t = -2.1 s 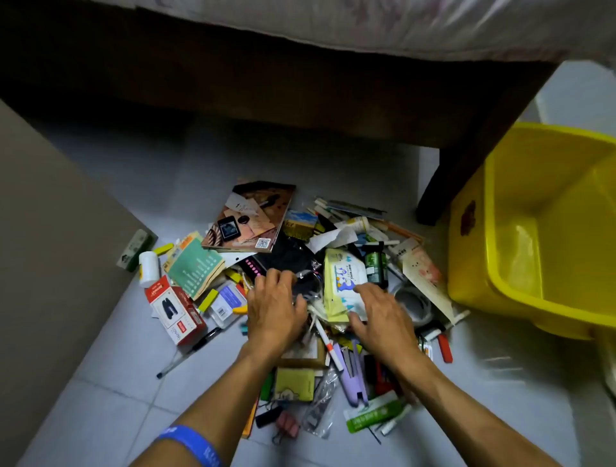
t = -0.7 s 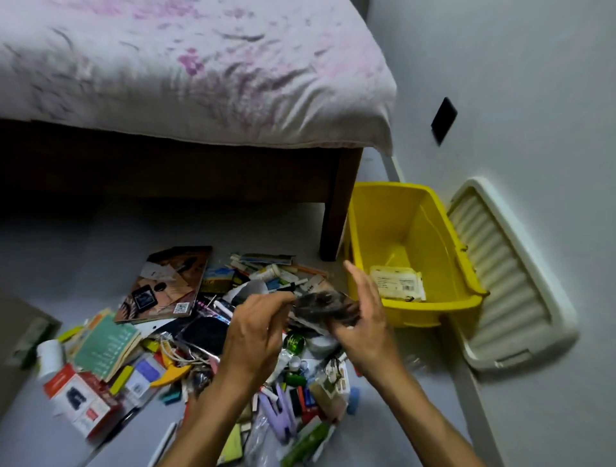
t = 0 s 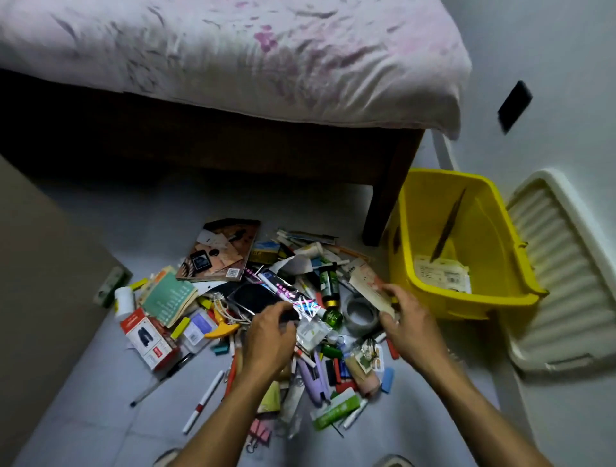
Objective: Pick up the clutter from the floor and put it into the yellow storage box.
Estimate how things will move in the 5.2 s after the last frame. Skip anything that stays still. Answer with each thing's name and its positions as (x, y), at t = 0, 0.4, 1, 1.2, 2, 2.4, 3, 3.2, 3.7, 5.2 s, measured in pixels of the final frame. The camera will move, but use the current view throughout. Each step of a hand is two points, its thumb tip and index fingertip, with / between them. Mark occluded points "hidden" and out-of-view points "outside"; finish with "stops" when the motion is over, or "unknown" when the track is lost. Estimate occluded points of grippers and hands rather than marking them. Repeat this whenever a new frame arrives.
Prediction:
black eye mask in pink-lettered sleeve: (265, 297) (262, 299) (228, 317) (211, 317) (195, 327) (215, 329) (176, 353) (185, 348) (228, 305) (401, 222)
small clear bag of dark items: hidden hidden hidden (261, 353) (261, 353) (258, 349) (254, 343) (258, 350) (326, 309) (424, 255)
small white sachet: (312, 334) (305, 337) (297, 341) (295, 340) (310, 341) (316, 342) stops
left hand: (289, 323)/(288, 305) (260, 322)/(257, 314) (214, 324)/(211, 320) (199, 321)/(191, 316) (187, 328)/(183, 308) (212, 331)/(203, 320) (168, 352)/(138, 340) (174, 350)/(148, 336) (220, 306)/(178, 288) (225, 286)/(228, 285)
right hand: (374, 314)/(374, 290) (293, 318)/(299, 290) (298, 324)/(303, 317) (283, 349)/(299, 320) (249, 299)/(252, 295) (253, 349)/(257, 335) (251, 347)/(261, 333) (256, 354)/(260, 336) (318, 294)/(308, 289) (292, 300)/(284, 308)

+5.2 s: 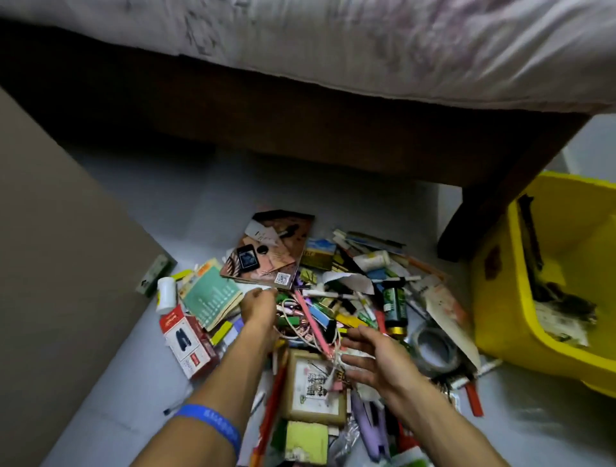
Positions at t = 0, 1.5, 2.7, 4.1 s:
brown magazine with QR code: (269, 248) outside (575, 290) (575, 290)
small white sachet: (371, 370) (371, 370) (369, 360) (557, 281)
beige toothpick container: (437, 428) (437, 428) (585, 298) hidden
left hand: (273, 295)/(277, 293) (433, 356)/(424, 346) (390, 384)/(384, 356) (402, 366)/(408, 324)
right hand: (356, 329)/(344, 335) outside (538, 353)/(589, 319) (442, 379)/(436, 349)

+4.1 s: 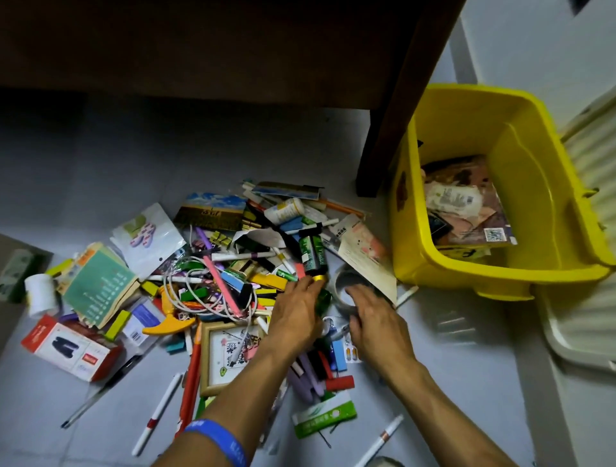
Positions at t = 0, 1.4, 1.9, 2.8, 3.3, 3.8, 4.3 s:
clear tape roll: (350, 289) (449, 189) (449, 189) (449, 189) (449, 189) (449, 189) hidden
dark green bottle with gold cap: (313, 252) (310, 252) (347, 243) (455, 217) hidden hidden hidden
small round green bottle: (321, 301) (440, 223) hidden hidden hidden hidden hidden
pink and white packet: (361, 237) (361, 237) (352, 238) (492, 201) (461, 229) stops
field and sky postcard: (369, 267) (369, 267) (369, 267) (369, 267) (352, 323) (353, 332) (497, 180)
left hand: (319, 315)/(322, 272) (313, 271)/(308, 246) (306, 279)/(309, 249) (433, 177)/(393, 162) (317, 308)/(315, 295) (315, 308)/(315, 295) (285, 290)/(287, 276)
right hand: (356, 319)/(349, 291) (365, 309)/(362, 287) (350, 255)/(367, 234) (524, 230)/(562, 187) (354, 363)/(355, 330) (360, 370)/(368, 343) (484, 234)/(480, 234)

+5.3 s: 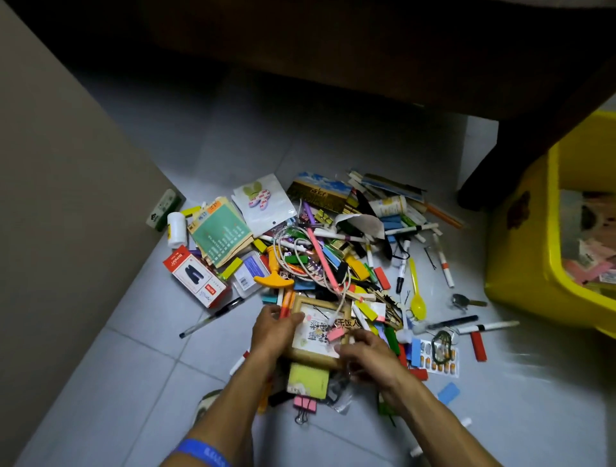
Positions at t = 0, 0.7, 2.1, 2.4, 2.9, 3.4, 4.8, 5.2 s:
small wooden picture frame: (318, 331) (528, 251) hidden hidden hidden (607, 193) stops
red and white stapler box: (196, 277) (196, 277) (238, 284) (250, 273) (239, 278) (496, 254) hidden hidden
clear case with blue label: (249, 273) (249, 273) hidden (268, 270) (274, 266) (534, 272) hidden hidden
orange plastic T-shaped tool: (273, 277) (273, 277) (275, 262) (279, 281) (316, 255) (573, 277) hidden hidden
field and sky postcard: (393, 185) (393, 185) (393, 185) (393, 185) (393, 185) (393, 185) (393, 185) (363, 190)
left hand: (302, 313)/(293, 314) (376, 262)/(393, 285) (250, 282)/(233, 275) (256, 269)/(248, 263) (244, 272)/(246, 259) (559, 240)/(540, 235) (299, 209)/(298, 207) (275, 230)/(262, 206)
right hand: (331, 348)/(339, 340) (613, 291)/(589, 276) (268, 293)/(265, 278) (269, 291)/(261, 261) (313, 265)/(302, 253) (561, 275)/(579, 252) (384, 200)/(394, 176) (381, 199)/(384, 207)

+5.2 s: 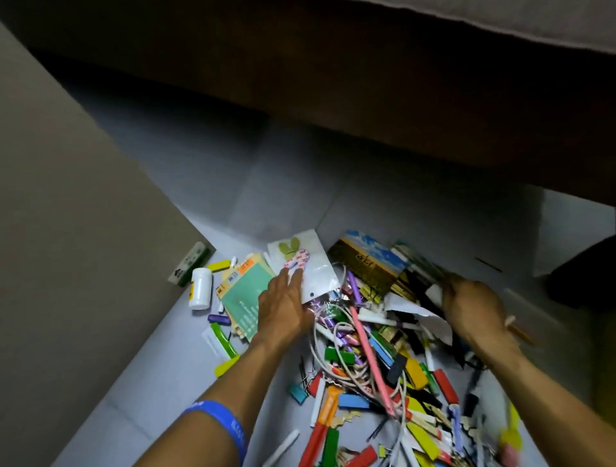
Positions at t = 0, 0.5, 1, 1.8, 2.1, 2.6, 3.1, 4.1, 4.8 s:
field and sky postcard: (421, 264) (387, 247) (298, 300) (347, 339) (474, 433) outside outside outside outside
field and sky postcard: (367, 260) (367, 260) (358, 254) (373, 288) (551, 385) outside outside outside outside
left hand: (310, 306)/(298, 273) (380, 284)/(365, 265) (276, 288)/(281, 294) (346, 305)/(344, 295) (476, 377)/(479, 351) outside outside/(611, 458) outside/(542, 441) (434, 464)/outside
right hand: (448, 284)/(451, 293) (399, 279)/(395, 257) (360, 284)/(372, 258) (401, 357)/(402, 342) outside/(576, 448) outside outside outside outside

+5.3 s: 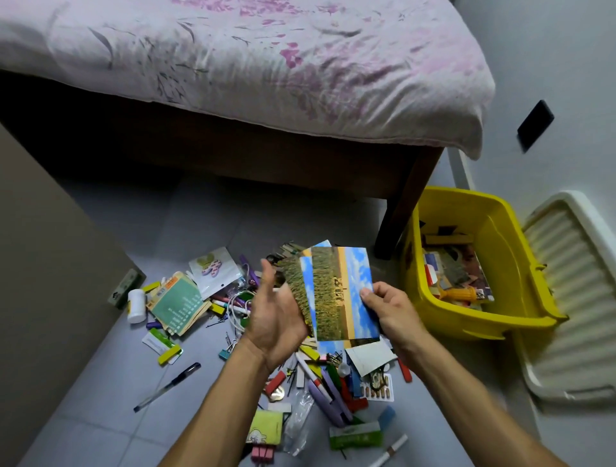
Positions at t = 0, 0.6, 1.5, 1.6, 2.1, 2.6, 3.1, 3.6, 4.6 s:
field and sky postcard: (296, 284) (305, 310) (304, 314) (320, 306) hidden hidden hidden hidden hidden
field and sky postcard: (344, 293) (334, 319) (349, 311) (351, 308) (457, 252) stops
green and orange paper packets: (177, 303) (177, 303) (177, 303) (177, 303) (177, 303) (175, 297) (181, 300) (214, 286) (470, 273)
white pouch of hair clips: (215, 271) (215, 271) (215, 271) (215, 271) (215, 271) (215, 271) (218, 275) (262, 265) (449, 257)
left hand: (287, 260)/(325, 271) (334, 323)/(319, 314) (318, 317)/(305, 310) (329, 305)/(334, 301) (275, 298)/(292, 303) (179, 314)/(169, 313) (177, 307)/(165, 308) (205, 295)/(203, 285) (310, 323)/(315, 316)
right hand: (358, 290)/(355, 301) (353, 313)/(351, 318) (375, 322)/(371, 326) (369, 319)/(370, 317) (387, 274)/(380, 283) (229, 294)/(231, 299) (232, 282)/(236, 269) (266, 257)/(261, 256) (380, 310)/(376, 305)

